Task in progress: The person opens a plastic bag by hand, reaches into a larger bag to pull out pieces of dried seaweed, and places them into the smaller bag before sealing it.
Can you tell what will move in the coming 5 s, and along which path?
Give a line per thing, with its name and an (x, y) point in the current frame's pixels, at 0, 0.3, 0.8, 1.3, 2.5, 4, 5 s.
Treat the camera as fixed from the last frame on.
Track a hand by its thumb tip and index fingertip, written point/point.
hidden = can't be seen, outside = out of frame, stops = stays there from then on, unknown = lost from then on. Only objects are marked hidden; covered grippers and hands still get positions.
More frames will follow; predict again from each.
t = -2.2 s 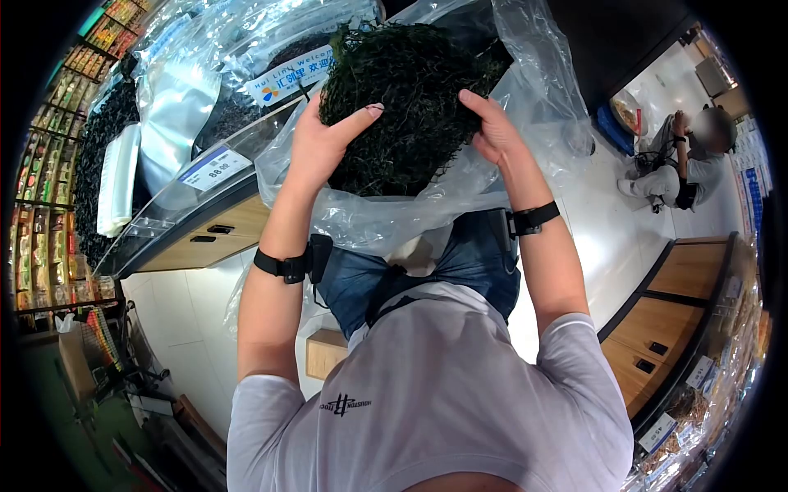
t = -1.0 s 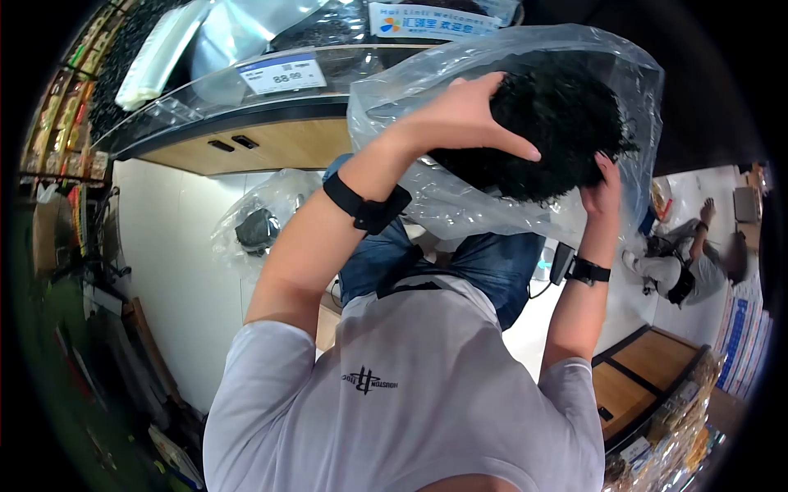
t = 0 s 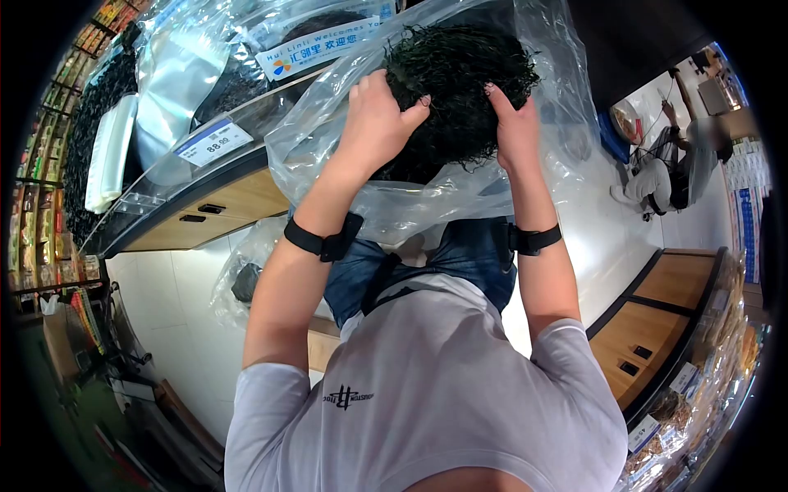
bunch of dark dried seaweed: (458, 89) (460, 86) (466, 85) (466, 97) (446, 113) (434, 92) (418, 98)
left hand: (427, 101)/(387, 72) (428, 104)/(388, 75) (445, 119)/(402, 75) (454, 153)/(417, 77) (441, 126)/(430, 96) (435, 149)/(416, 78) (422, 141)/(429, 117)
right hand: (487, 83)/(494, 71) (487, 84)/(500, 77) (485, 85)/(501, 83) (484, 99)/(484, 92) (448, 90)/(429, 86) (441, 133)/(461, 73) (432, 152)/(453, 71)

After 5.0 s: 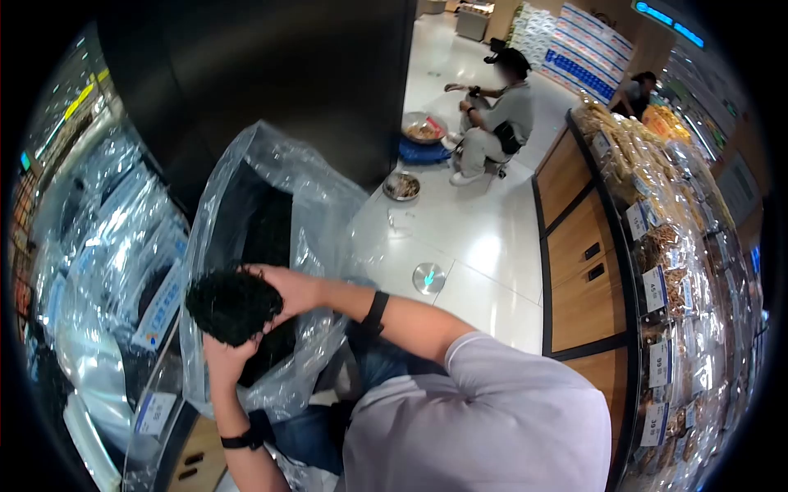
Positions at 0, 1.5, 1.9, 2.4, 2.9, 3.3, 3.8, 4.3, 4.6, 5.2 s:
bunch of dark dried seaweed: (233, 306) (251, 267) (256, 274) (255, 277) (256, 277) (258, 271) (259, 266) (255, 270) (259, 273) (259, 277)
small clear zip bag: (89, 369) (89, 369) (92, 366) (91, 367) (93, 373) (97, 379) (117, 400) (102, 387) (93, 378) (87, 357)
left hand: (258, 331)/(250, 312) (194, 338)/(158, 310) (122, 360)/(106, 354) (99, 370)/(100, 373) (99, 385)/(100, 387) (107, 393)/(97, 386) (102, 403)/(102, 400) (101, 425)/(109, 425) (95, 414)/(101, 413) (128, 353)/(122, 356)
right hand: (270, 332)/(238, 267) (269, 303)/(257, 251) (272, 299)/(264, 256) (270, 305)/(264, 259) (270, 309)/(263, 259) (271, 307)/(262, 262) (275, 301)/(265, 266) (272, 307)/(259, 266) (273, 309)/(262, 267) (275, 313)/(262, 263)

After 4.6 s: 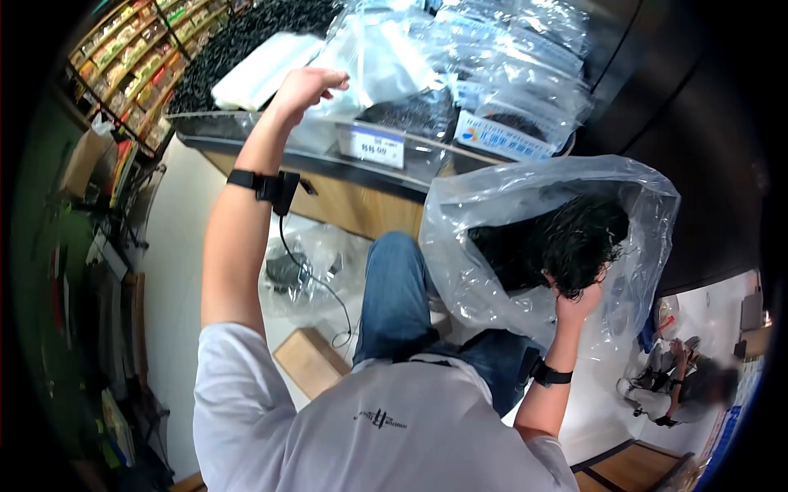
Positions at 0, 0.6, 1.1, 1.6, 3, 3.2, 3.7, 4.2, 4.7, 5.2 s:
small clear zip bag: (376, 64) (452, 56) (452, 81) (449, 93) (457, 89) (456, 92) (455, 85) (484, 102) (558, 173) (513, 180)
left hand: (345, 71)/(346, 80) (478, 120)/(467, 111) (470, 140)/(477, 117) (465, 154)/(485, 132) (470, 158)/(478, 131) (472, 153)/(477, 122) (491, 119)/(470, 95) (506, 125)/(489, 120) (546, 209)/(524, 185) (565, 185)/(540, 206)
right hand: (549, 267)/(585, 249) (544, 269)/(589, 248) (542, 271)/(586, 249) (540, 272)/(577, 248) (542, 273)/(587, 250) (543, 273)/(590, 250) (547, 273)/(585, 253) (566, 270)/(597, 251) (569, 276)/(605, 257) (557, 271)/(608, 250)

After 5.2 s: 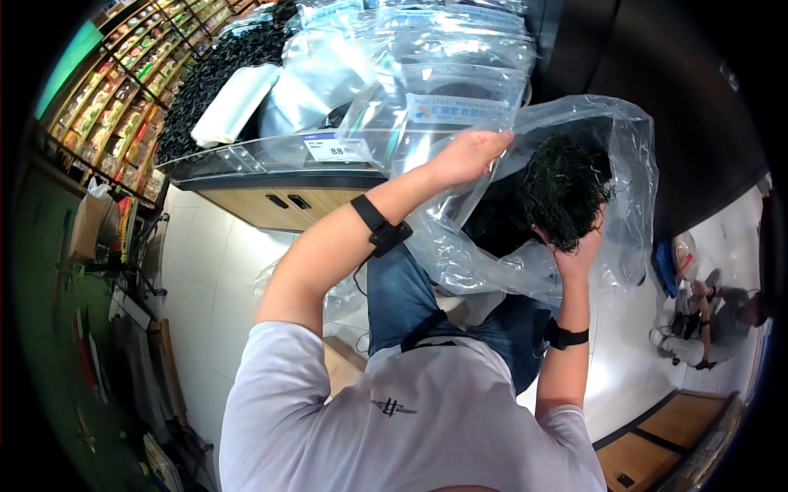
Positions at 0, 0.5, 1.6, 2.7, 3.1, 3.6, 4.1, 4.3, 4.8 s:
bunch of dark dried seaweed: (564, 192) (561, 194) (535, 205) (544, 210) stops
small clear zip bag: (437, 135) (412, 148) (344, 294) (356, 297) (347, 295) (338, 289) (332, 289) (338, 286) (294, 289)
left hand: (513, 132)/(496, 159) (463, 110)/(460, 147) (335, 281)/(332, 284) (340, 305)/(338, 300) (328, 288)/(322, 289) (297, 270)/(288, 270) (294, 275)/(288, 276) (287, 278)/(284, 275) (249, 278)/(247, 273)
right hand: (537, 222)/(583, 187) (534, 224)/(571, 190) (521, 240)/(577, 200) (540, 241)/(586, 206) (543, 240)/(588, 204) (550, 237)/(590, 204) (549, 236)/(592, 202) (543, 235)/(589, 202) (539, 236)/(583, 200)

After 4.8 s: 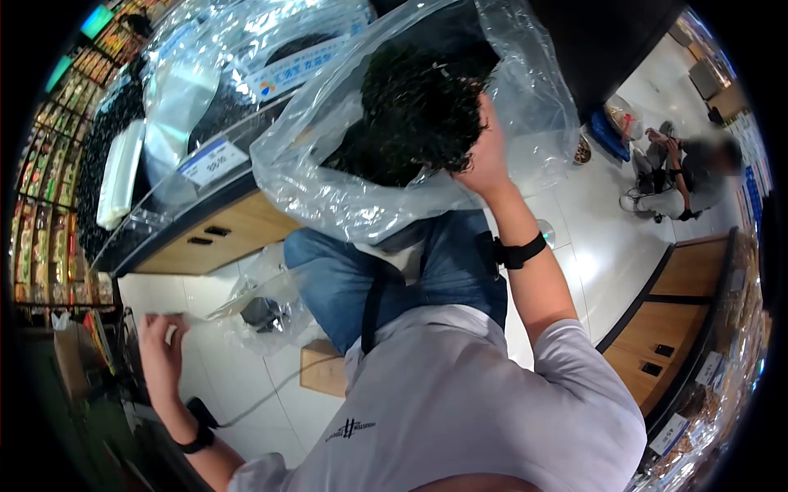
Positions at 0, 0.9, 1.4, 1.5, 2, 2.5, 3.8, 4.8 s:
bunch of dark dried seaweed: (425, 108) (434, 115) (425, 116) (429, 114) (433, 123) (442, 129) (400, 106) (395, 122)
small clear zip bag: (222, 317) (310, 313) (310, 303) (311, 302) (312, 304) (307, 305) (302, 306) (293, 296)
left hand: (179, 327)/(174, 324) (320, 302)/(317, 297) (326, 304)/(325, 298) (325, 303)/(323, 299) (319, 305)/(320, 300) (318, 309)/(322, 300) (319, 317)/(324, 308) (316, 297)/(303, 283)
right hand: (428, 143)/(459, 83) (418, 162)/(446, 98) (412, 165)/(428, 110) (418, 159)/(428, 109) (416, 160)/(448, 96) (431, 156)/(448, 110) (413, 133)/(427, 76) (411, 142)/(426, 82)

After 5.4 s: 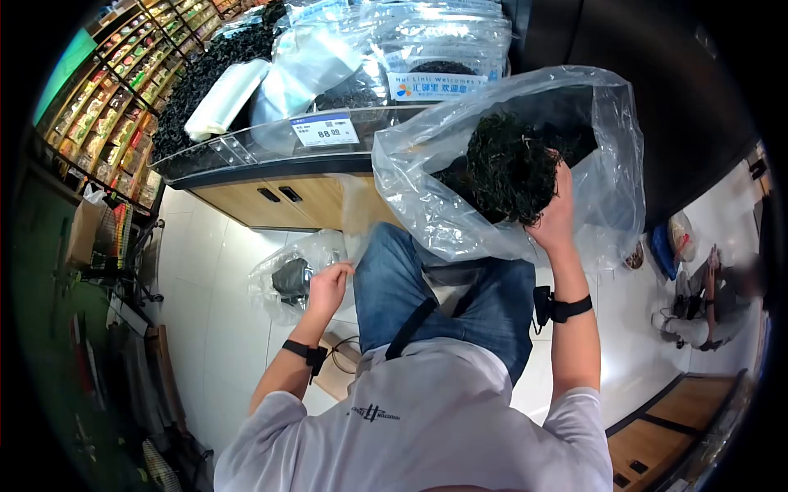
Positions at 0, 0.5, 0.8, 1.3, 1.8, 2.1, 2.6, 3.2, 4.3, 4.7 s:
bunch of dark dried seaweed: (511, 170) (509, 168) (513, 167) (515, 166) (528, 163) (531, 162) (529, 163) (531, 180) (511, 166) (511, 165)
small clear zip bag: (345, 234) (365, 241) (371, 249) (363, 254) (365, 258) (364, 260) (364, 258) (371, 258) (356, 260) (353, 261)
left hand: (342, 266)/(346, 266) (358, 271)/(358, 265) (368, 278)/(372, 275) (365, 299)/(362, 288) (374, 279)/(371, 287) (369, 280)/(367, 288) (369, 286)/(367, 281) (373, 290)/(372, 286) (365, 284)/(362, 283) (362, 284)/(359, 284)
right hand: (514, 189)/(538, 148) (514, 192)/(540, 150) (512, 194)/(543, 152) (508, 200)/(538, 152) (516, 197)/(541, 156) (517, 199)/(541, 156) (514, 199)/(539, 153) (519, 200)/(529, 168) (520, 192)/(551, 150) (520, 189)/(553, 149)

